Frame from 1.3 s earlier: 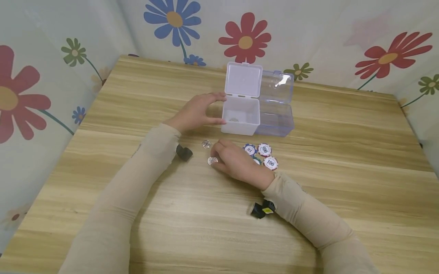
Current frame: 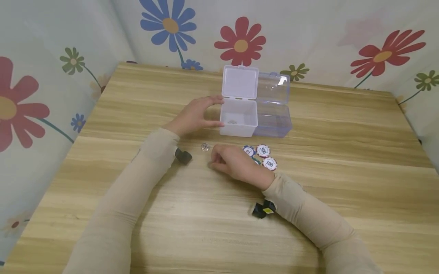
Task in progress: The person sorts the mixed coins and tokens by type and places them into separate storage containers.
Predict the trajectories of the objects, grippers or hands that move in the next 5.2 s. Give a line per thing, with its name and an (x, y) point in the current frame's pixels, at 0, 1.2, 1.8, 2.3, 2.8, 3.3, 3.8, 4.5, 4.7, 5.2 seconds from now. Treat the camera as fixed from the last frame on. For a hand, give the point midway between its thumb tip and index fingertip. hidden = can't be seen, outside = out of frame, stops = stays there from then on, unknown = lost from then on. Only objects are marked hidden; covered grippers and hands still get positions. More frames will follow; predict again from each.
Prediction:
silver coin: (211, 164) (223, 141) (229, 126) (232, 117) (230, 120) (233, 122) hidden hidden hidden hidden
right hand: (208, 163) (222, 140) (227, 125) (229, 116) (227, 118) (231, 119) (232, 119) (229, 119) (229, 118) (227, 116)

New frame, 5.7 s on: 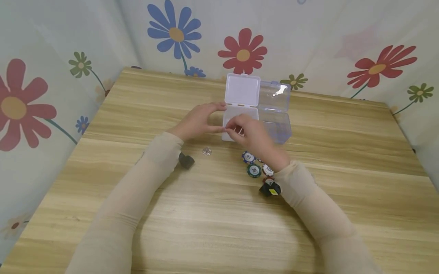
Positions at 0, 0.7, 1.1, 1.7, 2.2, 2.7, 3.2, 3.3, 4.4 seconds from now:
right hand: (222, 131) (214, 146) (208, 148) (205, 150) (203, 149) (203, 149) (204, 149) (204, 149) (209, 149)

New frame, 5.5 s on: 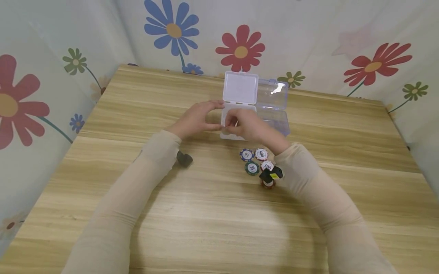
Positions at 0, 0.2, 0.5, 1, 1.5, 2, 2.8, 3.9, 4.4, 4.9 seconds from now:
silver coin: (226, 132) (228, 128) (233, 123) (233, 120) (232, 124) (233, 125) hidden hidden hidden hidden
right hand: (222, 129) (225, 126) (229, 122) (230, 120) (229, 122) (232, 122) (229, 122) (233, 118) (243, 119) (263, 118)

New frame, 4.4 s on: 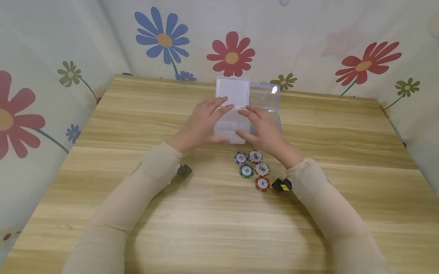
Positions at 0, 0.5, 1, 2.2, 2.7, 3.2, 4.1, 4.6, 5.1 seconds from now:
green poker chip: (246, 170) (246, 170) (246, 170) (246, 168) (245, 166) (244, 167) (248, 158) (253, 143) (257, 131)
left hand: (227, 124) (238, 141) (243, 154) (242, 168) (241, 167) (240, 167) (244, 158) (248, 143) (251, 131)
right hand: (234, 122) (255, 121) (267, 124) (270, 127) stops

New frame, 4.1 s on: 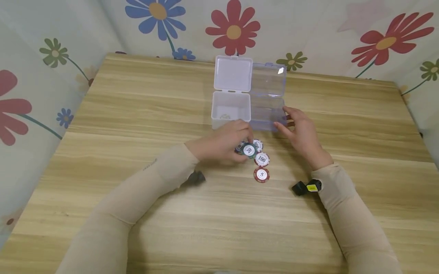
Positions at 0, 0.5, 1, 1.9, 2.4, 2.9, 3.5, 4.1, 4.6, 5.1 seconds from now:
green poker chip: (249, 150) (255, 134) (259, 120) (263, 112) (262, 112) (258, 123) stops
left hand: (245, 150) (250, 133) (253, 120) (257, 114) (256, 115) (257, 114) (261, 113) (257, 134) (247, 140) (240, 145)

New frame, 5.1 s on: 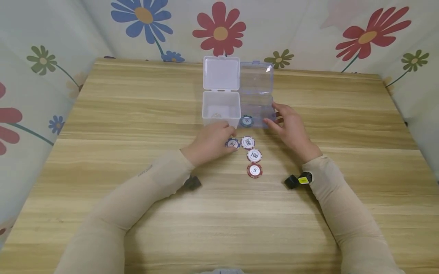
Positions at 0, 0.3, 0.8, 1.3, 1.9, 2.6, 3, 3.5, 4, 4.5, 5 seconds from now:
blue poker chip: (233, 144) (233, 144) (233, 145) (232, 147) (236, 144) (239, 135) (242, 127) (248, 114) (250, 108) (259, 107) (263, 110)
left hand: (231, 143) (229, 145) (228, 147) (228, 148) (231, 146) (234, 136) (237, 128) (242, 115) (245, 110) (253, 110) (257, 111)

